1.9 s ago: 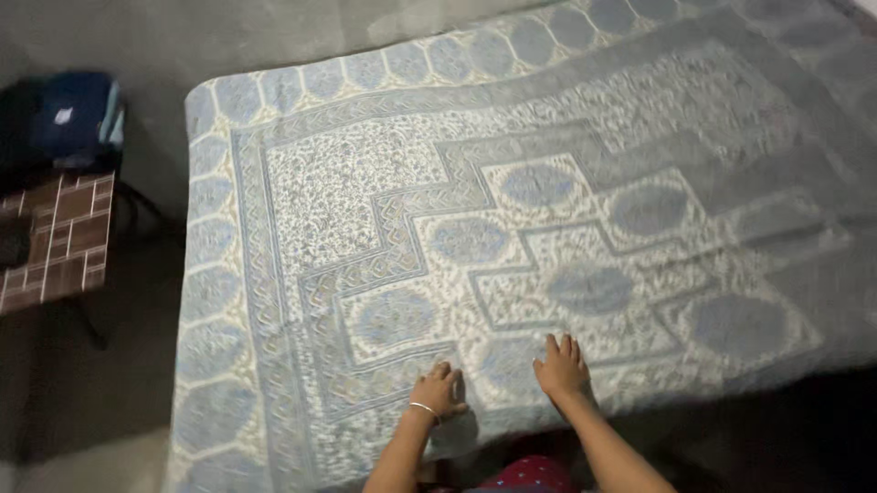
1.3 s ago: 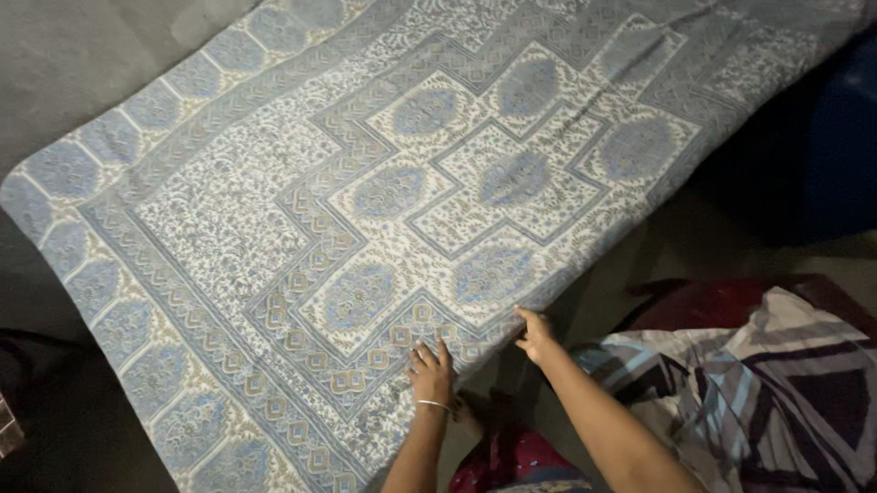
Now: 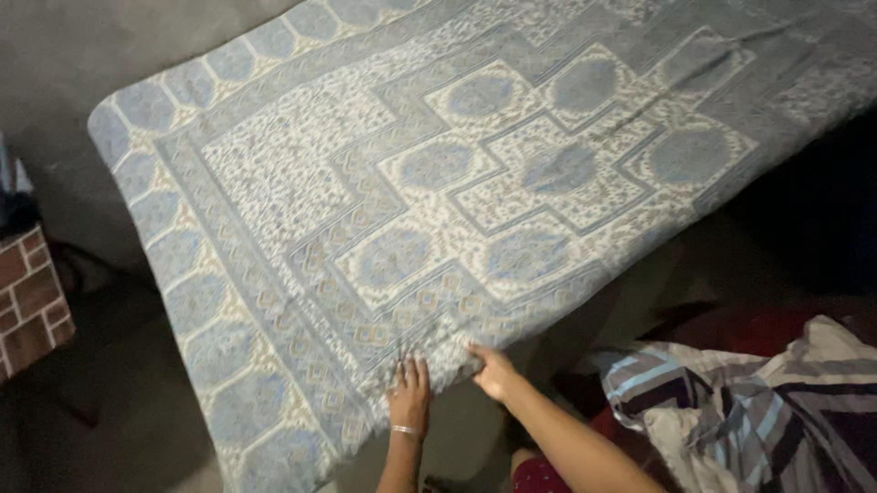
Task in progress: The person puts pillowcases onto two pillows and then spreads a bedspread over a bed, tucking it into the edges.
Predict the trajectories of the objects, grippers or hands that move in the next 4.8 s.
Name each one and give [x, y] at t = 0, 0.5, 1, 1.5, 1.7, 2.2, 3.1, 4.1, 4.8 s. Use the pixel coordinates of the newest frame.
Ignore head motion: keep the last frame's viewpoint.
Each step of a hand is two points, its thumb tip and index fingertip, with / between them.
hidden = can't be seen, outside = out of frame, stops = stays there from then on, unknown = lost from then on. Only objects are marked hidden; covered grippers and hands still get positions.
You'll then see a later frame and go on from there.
blue-grey patterned bedspread: [445, 178] [416, 207] [375, 240] [355, 237] [341, 247] [318, 246] [300, 232] [280, 232] [274, 212]
left hand: [415, 392]/[417, 358] [367, 438]/[362, 440] [237, 489]/[257, 466] [240, 492]/[247, 484] outside [220, 431]/[221, 434] [187, 391]/[188, 401] [174, 333]/[179, 335] [181, 314]/[178, 318]
right hand: [468, 340]/[470, 340] [404, 395]/[404, 389] [389, 398]/[388, 388] [377, 406]/[423, 386] [345, 398]/[371, 360] [246, 461]/[247, 416] [210, 423]/[226, 381] [185, 425]/[209, 396] [260, 446]/[284, 454]

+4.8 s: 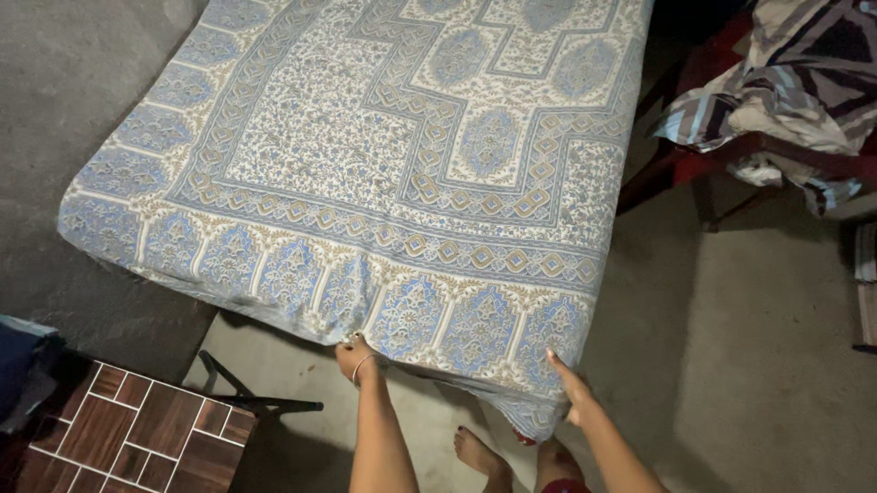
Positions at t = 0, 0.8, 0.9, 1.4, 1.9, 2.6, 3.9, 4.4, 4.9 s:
blue-grey patterned bedspread: [397, 164] [405, 159] [407, 157] [404, 172] [404, 166] [391, 151] [337, 91] [262, 79] [245, 73]
left hand: [357, 331]/[351, 343] [433, 326]/[434, 344] [436, 322]/[438, 330] [429, 336]/[434, 334] [404, 337]/[400, 347] [347, 299]/[354, 306] [200, 215]/[219, 218] [123, 162]/[137, 164] [104, 170]/[116, 170]
right hand: [548, 354]/[548, 367] [569, 378]/[570, 370] [577, 369]/[575, 363] [577, 397]/[584, 384] [497, 396]/[517, 345] [368, 327]/[351, 287] [229, 227]/[214, 180] [203, 202]/[188, 182] [165, 172]/[184, 154]

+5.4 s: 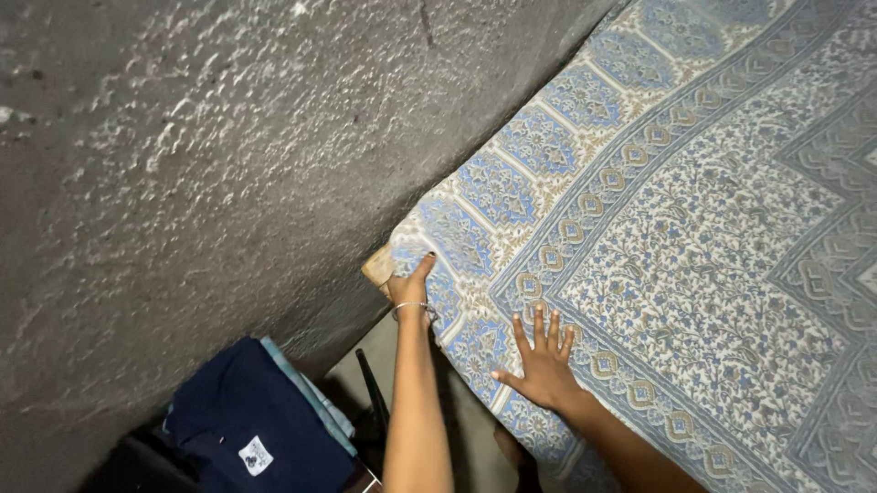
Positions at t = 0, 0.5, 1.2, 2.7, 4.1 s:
blue-grey patterned bedspread: [678, 253] [698, 256] [742, 278] outside outside
left hand: [432, 257]/[411, 249] [388, 269]/[362, 276] [454, 274]/[426, 244] outside outside
right hand: [494, 374]/[518, 317] [488, 388]/[516, 318] [488, 388]/[517, 317] outside outside

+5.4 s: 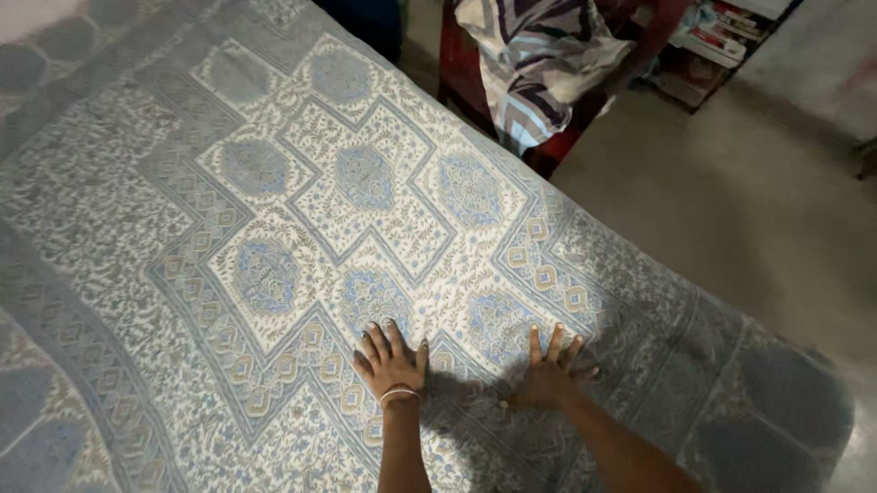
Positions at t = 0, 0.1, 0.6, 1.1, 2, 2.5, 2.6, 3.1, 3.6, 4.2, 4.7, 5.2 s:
blue-grey patterned bedspread: [343, 253] [342, 250] [320, 240] [304, 248] [297, 225] [293, 222] [290, 225] [300, 262] [251, 279] [222, 294] [249, 282] [243, 303]
left hand: [426, 349]/[393, 323] [419, 337]/[385, 317] [406, 323]/[372, 305] [416, 326]/[370, 307] [450, 355]/[395, 338] [395, 361]/[391, 335] [405, 369]/[392, 349] [365, 339]/[349, 313] [115, 410]/[62, 419] [36, 450]/[30, 455] outside outside
right hand: [501, 404]/[538, 329] [496, 400]/[532, 323] [488, 385]/[522, 314] [498, 387]/[522, 318] [491, 139]/[497, 146] [451, 155]/[454, 135] [459, 148]/[465, 127] [474, 183]/[468, 158] [274, 366]/[288, 307] [180, 399]/[184, 389] [155, 446]/[142, 438] [123, 479]/[130, 445]

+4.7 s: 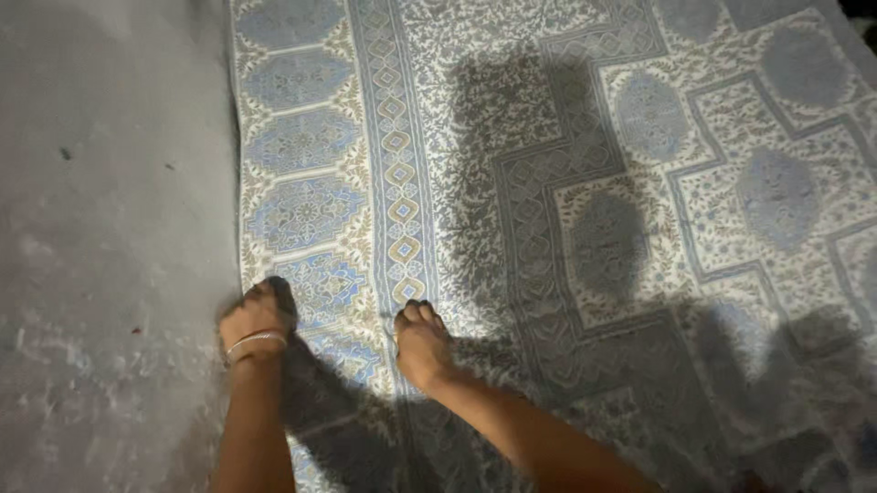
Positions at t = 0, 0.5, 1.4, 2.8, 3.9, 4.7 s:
blue-grey patterned bedspread: [562, 240] [540, 256] [516, 242] [465, 138] stops
left hand: [277, 290]/[268, 293] [283, 266]/[237, 267] [264, 273]/[246, 274] [332, 232]/[285, 212] [354, 266]/[325, 250] [358, 248]/[329, 231]
right hand: [410, 344]/[402, 329] [385, 363]/[393, 331] [389, 276]/[402, 231] [322, 177]/[352, 157] [254, 170]/[264, 183] [323, 121]/[339, 128]

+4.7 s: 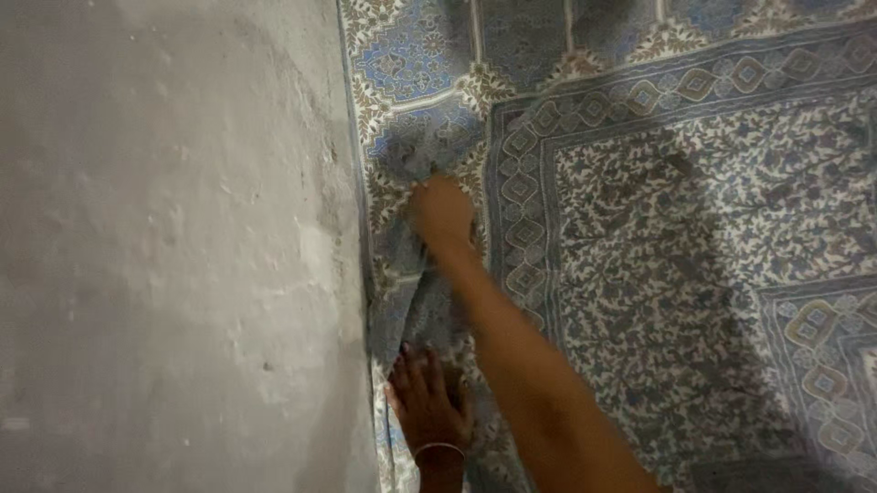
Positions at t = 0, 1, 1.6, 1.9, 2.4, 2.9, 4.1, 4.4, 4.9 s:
blue-grey patterned bedspread: [617, 240] [607, 258] [618, 294] [604, 281] [587, 254] [609, 243] [612, 232] [609, 235] [665, 257]
left hand: [461, 380]/[426, 349] [441, 404]/[408, 377] [434, 344]/[411, 306] [436, 350]/[417, 316] [437, 255]/[424, 240] [401, 109]/[391, 89] [414, 165]/[370, 133] [450, 302]/[421, 272] [465, 310]/[417, 278]
right hand: [421, 189]/[439, 191] [497, 273]/[529, 235] [486, 314]/[516, 285] [473, 267]/[503, 232] [467, 260]/[493, 227] [479, 260]/[503, 223] [472, 258]/[492, 220] [464, 253]/[487, 212] [435, 273]/[441, 227]

